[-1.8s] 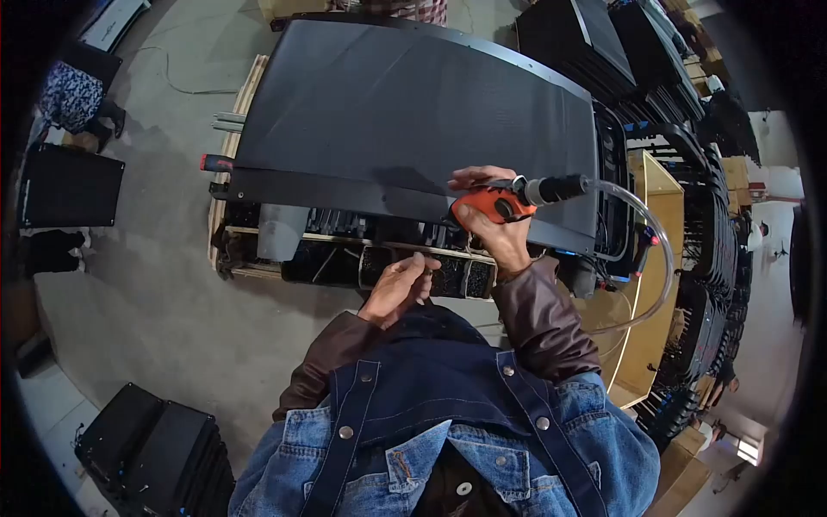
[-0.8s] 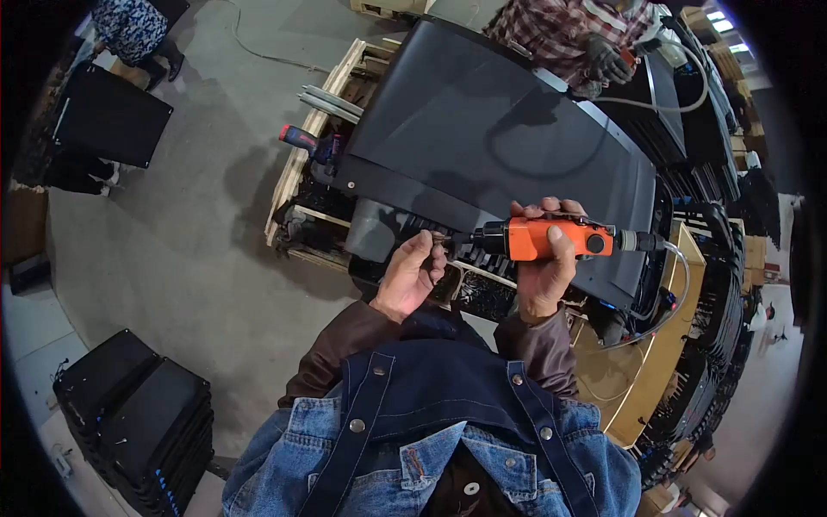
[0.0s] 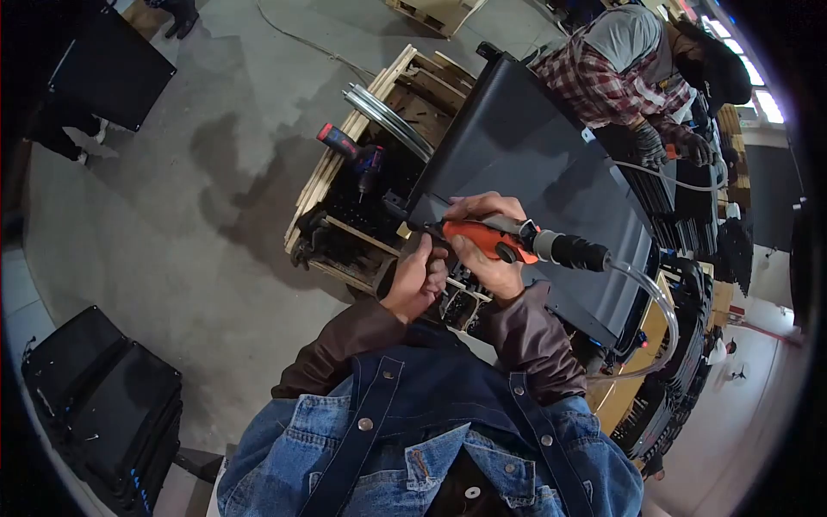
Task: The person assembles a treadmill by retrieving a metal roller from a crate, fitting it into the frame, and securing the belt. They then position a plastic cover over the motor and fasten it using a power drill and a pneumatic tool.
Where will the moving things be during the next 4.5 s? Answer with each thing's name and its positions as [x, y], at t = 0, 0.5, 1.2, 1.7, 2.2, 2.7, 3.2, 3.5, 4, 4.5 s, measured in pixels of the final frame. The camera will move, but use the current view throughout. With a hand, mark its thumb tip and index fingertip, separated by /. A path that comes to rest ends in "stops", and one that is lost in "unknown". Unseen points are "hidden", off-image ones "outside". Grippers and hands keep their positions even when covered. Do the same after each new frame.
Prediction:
orange pneumatic screwdriver: [488, 240] [483, 229] [576, 333] [628, 428] [630, 397] [622, 381] [609, 373] [601, 369] stops
left hand: [425, 235]/[438, 252] [429, 284]/[439, 281] [457, 318]/[464, 323] [470, 308]/[470, 312] [491, 328]/[483, 323] [535, 363]/[528, 362] [657, 362]/[655, 360] [648, 328]/[646, 324] [641, 322]/[641, 319] [641, 321]/[643, 319]
right hand: [449, 237]/[471, 207] [445, 228]/[465, 201] [565, 333]/[590, 306] [630, 420]/[636, 420] [637, 391]/[636, 391] [621, 382]/[624, 380] [610, 376]/[612, 371] [642, 405]/[636, 401] [594, 317]/[590, 318] [601, 323]/[597, 323]

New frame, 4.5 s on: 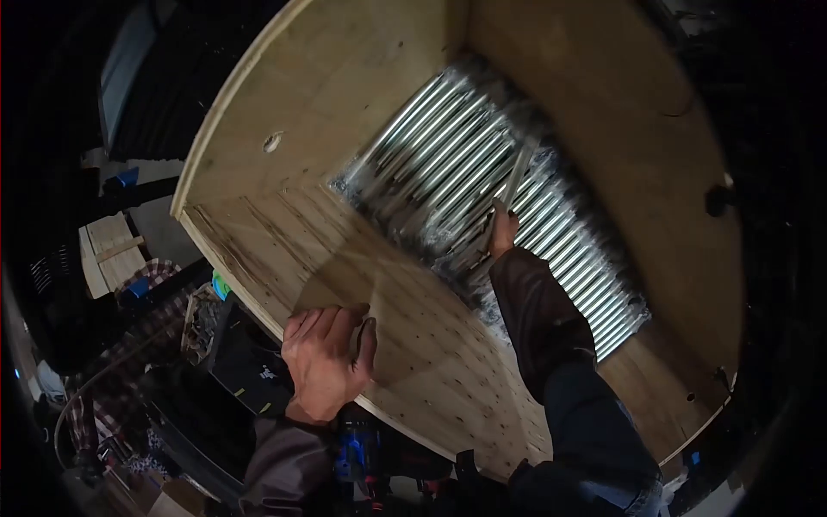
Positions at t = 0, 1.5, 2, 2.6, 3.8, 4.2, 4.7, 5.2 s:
metal roller with black pulley: [512, 189] outside outside outside outside [176, 497] [142, 442] [178, 470]
black treadmill belt: [220, 440] [220, 440] [220, 440] [220, 440] [220, 440] [220, 440] [220, 440] [237, 448]
left hand: [367, 326]/[362, 315] outside outside outside outside outside/[173, 513] [156, 460]/[152, 461] outside
right hand: [491, 197]/[487, 209] outside outside [293, 410]/[297, 401] outside [155, 479]/[157, 459] [107, 407]/[121, 391] [147, 464]/[153, 442]

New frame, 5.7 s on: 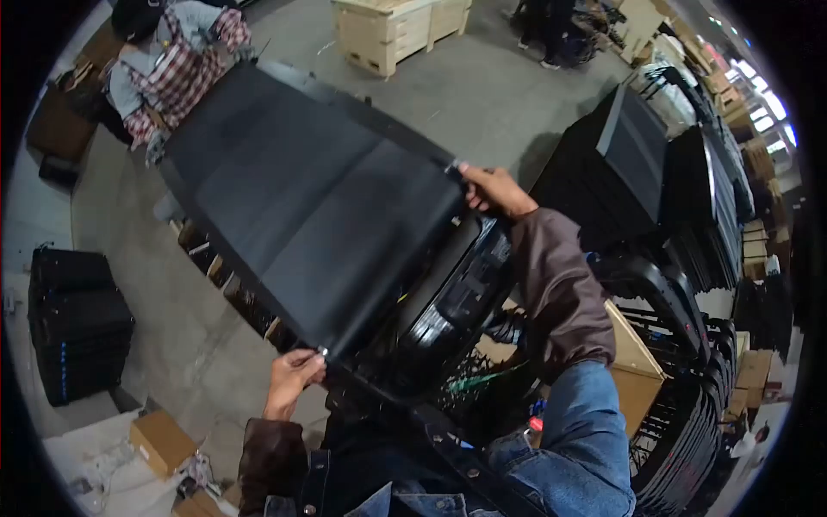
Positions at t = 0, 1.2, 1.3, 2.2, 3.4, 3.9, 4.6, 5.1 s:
metal roller with black pulley: [393, 265] [440, 285] [435, 290] [417, 288] [430, 280] [422, 275] [428, 269] [432, 277]
blue cordless drill with long bit: [534, 424] [534, 424] [534, 424] [534, 424] [534, 424] [534, 424] [531, 416] [474, 480]
black treadmill belt: [310, 194] [346, 239] [344, 251] [376, 249] stops
left hand: [321, 360]/[318, 356] [372, 373]/[363, 369] [371, 377]/[361, 371] [375, 371]/[362, 367] [365, 370]/[370, 371] [362, 366]/[367, 364] stops
right hand: [461, 164]/[468, 189] [512, 194]/[511, 208] [512, 196]/[510, 210] [430, 375]/[435, 374] [395, 404]/[399, 399] [385, 392]/[389, 388] [515, 415]/[525, 423] [458, 482]/[466, 472]

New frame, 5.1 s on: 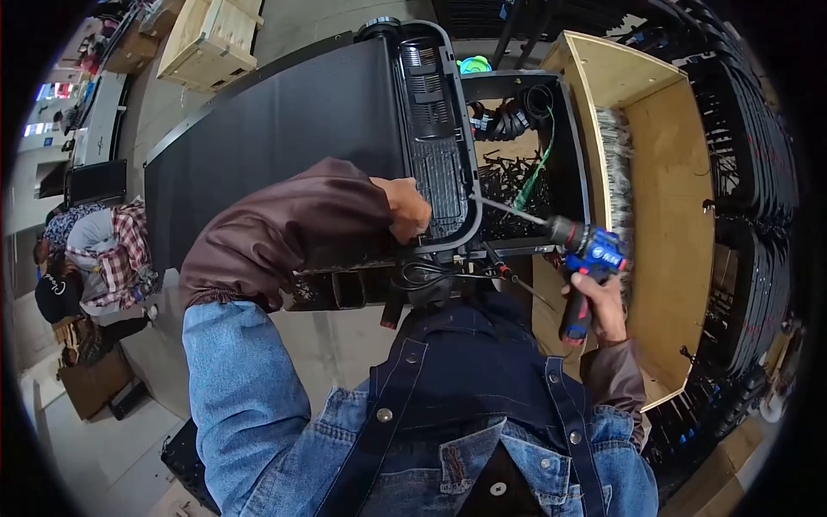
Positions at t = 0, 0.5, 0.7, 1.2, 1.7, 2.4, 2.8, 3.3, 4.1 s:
blue cordless drill with long bit: [589, 261] [554, 271] [555, 265] [561, 257] [559, 253] [550, 237] [544, 234] [618, 158] [584, 165]
left hand: [400, 240]/[401, 235] [399, 240]/[401, 237] [397, 239]/[401, 237] [399, 235]/[403, 236] [402, 246]/[418, 229] [391, 170]/[395, 143] [331, 226]/[312, 205] [329, 223]/[314, 201] [310, 440]/[311, 418]
right hand: [576, 275]/[578, 262] [543, 292]/[539, 280] [544, 285]/[541, 277] [547, 278]/[544, 270] [543, 275]/[543, 265] [541, 257]/[539, 249] [539, 253]/[533, 240] [605, 168]/[617, 163] [356, 361]/[348, 342]

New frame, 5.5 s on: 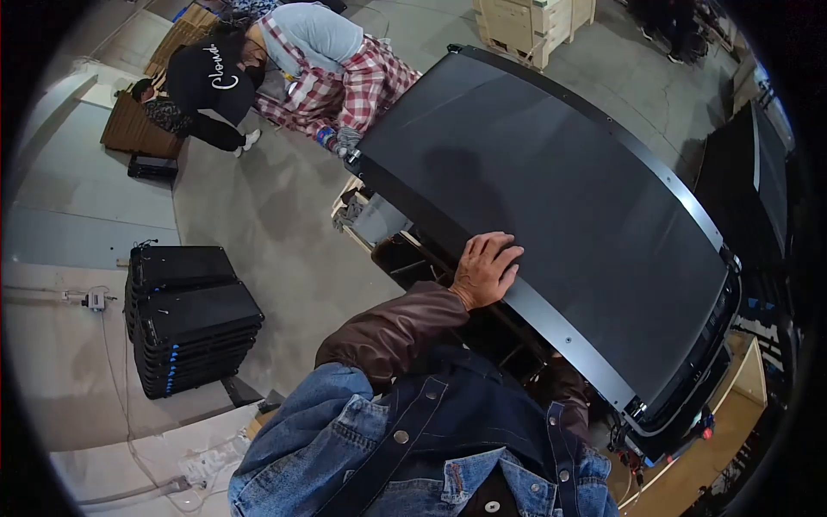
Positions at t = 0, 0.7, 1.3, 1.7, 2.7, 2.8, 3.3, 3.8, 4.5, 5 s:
black treadmill belt: [549, 213] [549, 213] [549, 213] [549, 213] [549, 213] [549, 213] [549, 213] [549, 213] [549, 213] [591, 202]
small black plastic piece: hidden hidden hidden hidden [461, 323] [459, 321] [456, 299] hidden hidden hidden
left hand: [514, 268]/[519, 249] [510, 269]/[513, 251] [507, 269]/[509, 252] [506, 270]/[507, 253] [450, 300]/[463, 305] [448, 303]/[459, 305] [440, 283]/[446, 280] [420, 230]/[417, 224] [434, 152]/[429, 141] [473, 63]/[459, 54]
right hand: [504, 215]/[516, 200] [532, 277]/[544, 263] [562, 333]/[575, 323] [569, 343]/[567, 340] [471, 322]/[459, 326] [469, 319]/[456, 323] [477, 307]/[466, 316] [578, 344]/[575, 337] [591, 347]/[588, 342] [586, 360]/[582, 354]

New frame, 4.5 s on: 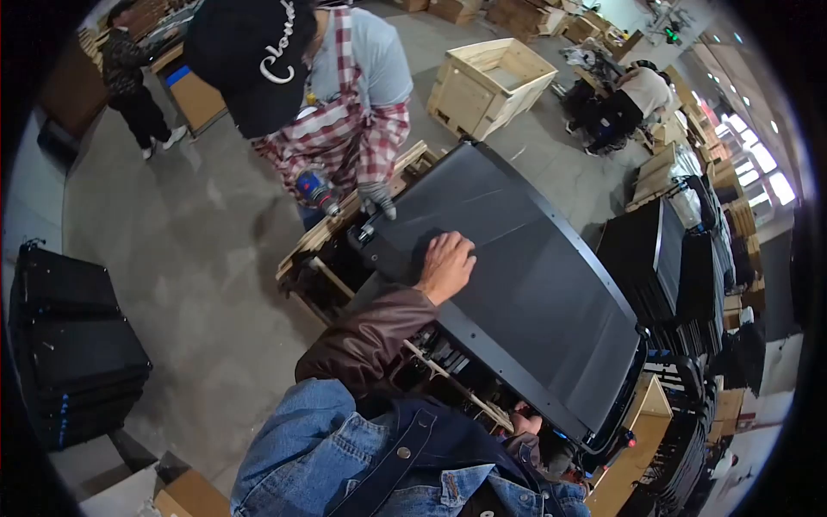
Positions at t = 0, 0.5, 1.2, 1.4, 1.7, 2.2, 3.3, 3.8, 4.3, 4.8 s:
left hand: [473, 256]/[471, 245] [485, 162]/[475, 149] [496, 285]/[489, 255] [478, 300]/[472, 272] [476, 299]/[471, 275] stops

